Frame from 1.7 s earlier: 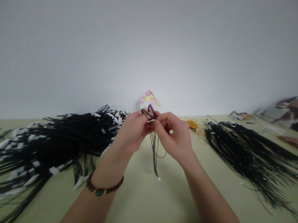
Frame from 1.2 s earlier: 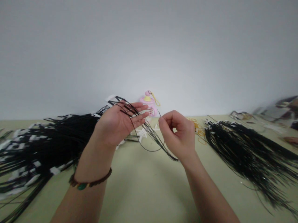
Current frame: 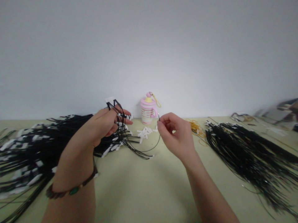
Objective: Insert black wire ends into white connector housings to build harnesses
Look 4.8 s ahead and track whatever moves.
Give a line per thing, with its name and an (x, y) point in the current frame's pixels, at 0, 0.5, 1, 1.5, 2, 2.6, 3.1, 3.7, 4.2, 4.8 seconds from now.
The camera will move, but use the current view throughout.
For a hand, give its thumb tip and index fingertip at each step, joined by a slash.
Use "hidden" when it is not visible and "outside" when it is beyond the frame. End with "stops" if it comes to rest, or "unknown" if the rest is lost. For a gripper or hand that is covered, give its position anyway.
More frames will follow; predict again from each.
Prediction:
black wire harness with two white connectors: (125, 130) (140, 139) (150, 144) (115, 109) (95, 103) (118, 118) (143, 129) (148, 132) (146, 133) (142, 137)
left hand: (126, 108)/(129, 114) (141, 113)/(150, 117) (150, 111)/(157, 115) (96, 97)/(101, 93) (56, 99)/(49, 93) (98, 104)/(105, 98) unknown
right hand: (160, 124)/(160, 127) (159, 122)/(157, 126) (161, 121)/(163, 130) (148, 132)/(149, 138) (141, 142)/(141, 144) (155, 121)/(153, 123) (152, 124)/(146, 123) (166, 112)/(167, 116) (163, 115)/(163, 119) (155, 123)/(154, 116)

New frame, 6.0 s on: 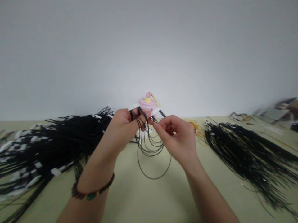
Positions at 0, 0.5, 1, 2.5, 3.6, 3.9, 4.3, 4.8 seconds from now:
black wire harness with two white connectors: (149, 139) (150, 140) (150, 139) (126, 118) (120, 157) (142, 167) (152, 177) (179, 126)
left hand: (151, 115)/(150, 121) (154, 117)/(149, 125) (156, 116)/(152, 125) (130, 106)/(128, 109) (152, 127)/(149, 134) (165, 142)/(163, 145) (172, 153)/(172, 159) (163, 143)/(155, 149)
right hand: (155, 125)/(158, 130) (155, 124)/(158, 130) (156, 123)/(158, 129) (155, 129)/(158, 119) (154, 128)/(151, 118) (157, 135)/(149, 124) (154, 141)/(144, 130) (216, 102)/(222, 95)

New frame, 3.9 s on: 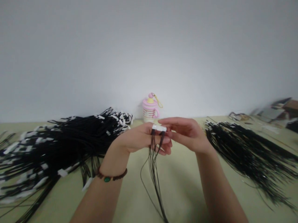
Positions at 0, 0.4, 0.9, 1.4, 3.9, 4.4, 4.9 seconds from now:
black wire harness with two white connectors: (154, 165) (164, 174) (185, 126) (184, 129) hidden hidden hidden
left hand: (175, 141)/(172, 144) (180, 151)/(181, 157) (168, 143)/(160, 148) (159, 148)/(148, 155) unknown
right hand: (167, 134)/(158, 124) (163, 140)/(153, 130) (222, 102)/(227, 96) (223, 107)/(232, 98) unknown

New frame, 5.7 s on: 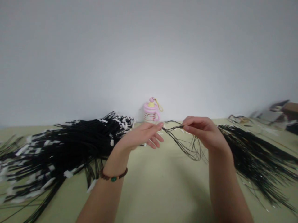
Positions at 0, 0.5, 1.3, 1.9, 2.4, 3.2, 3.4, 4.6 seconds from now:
black wire bundle with one white connector: (184, 140) (169, 152) (170, 161) (179, 160) (138, 120) (162, 170) (163, 171) (166, 167)
left hand: (166, 124)/(163, 132) (166, 126)/(166, 122) (166, 126)/(165, 134) (170, 121)/(169, 127) (113, 97)/(119, 99) (164, 127)/(164, 132) (165, 129)/(164, 135) (164, 131)/(165, 136)
right hand: (184, 128)/(184, 129) (169, 131)/(169, 132) (168, 125)/(167, 131) (165, 126)/(165, 122) (162, 146)/(161, 141) (171, 130)/(165, 133) (171, 133)/(166, 137) (169, 131)/(168, 135)

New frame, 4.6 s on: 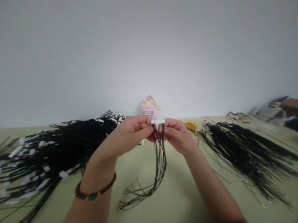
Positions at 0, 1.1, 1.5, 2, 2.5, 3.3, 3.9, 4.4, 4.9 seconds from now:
black wire bundle with one white connector: (158, 166) (157, 152) (157, 153) (158, 156) (159, 163) (145, 145) (132, 163) (105, 161) (87, 184)
left hand: (157, 130)/(158, 134) (156, 130)/(154, 133) (159, 133)/(165, 116) (161, 135)/(167, 124) (159, 141)/(169, 131) (144, 113)/(141, 106) (124, 106)/(120, 99) (76, 99)/(64, 92) (86, 119)/(76, 110)
right hand: (162, 130)/(161, 133) (161, 139)/(161, 134) (157, 141)/(162, 143) (156, 147)/(156, 143) (156, 152)/(154, 148) (149, 154)/(154, 151) (145, 192)/(138, 189) (138, 215)/(134, 211) (136, 167)/(134, 166)

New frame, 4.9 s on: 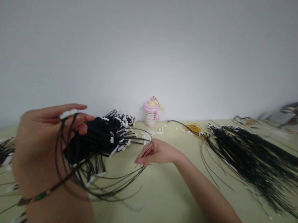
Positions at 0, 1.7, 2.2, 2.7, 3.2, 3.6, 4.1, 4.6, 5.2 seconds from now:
black wire bundle with one white connector: (91, 177) (43, 160) (144, 159) (156, 157) (154, 158) (153, 163) (140, 163) (114, 153) (141, 159)
right hand: (137, 165)/(135, 164) (135, 183)/(135, 188) (149, 137)/(143, 143) (159, 131)/(155, 130) (154, 136)/(152, 141) (153, 136)/(152, 143) (149, 127)/(146, 135) (142, 145)/(143, 140) unknown

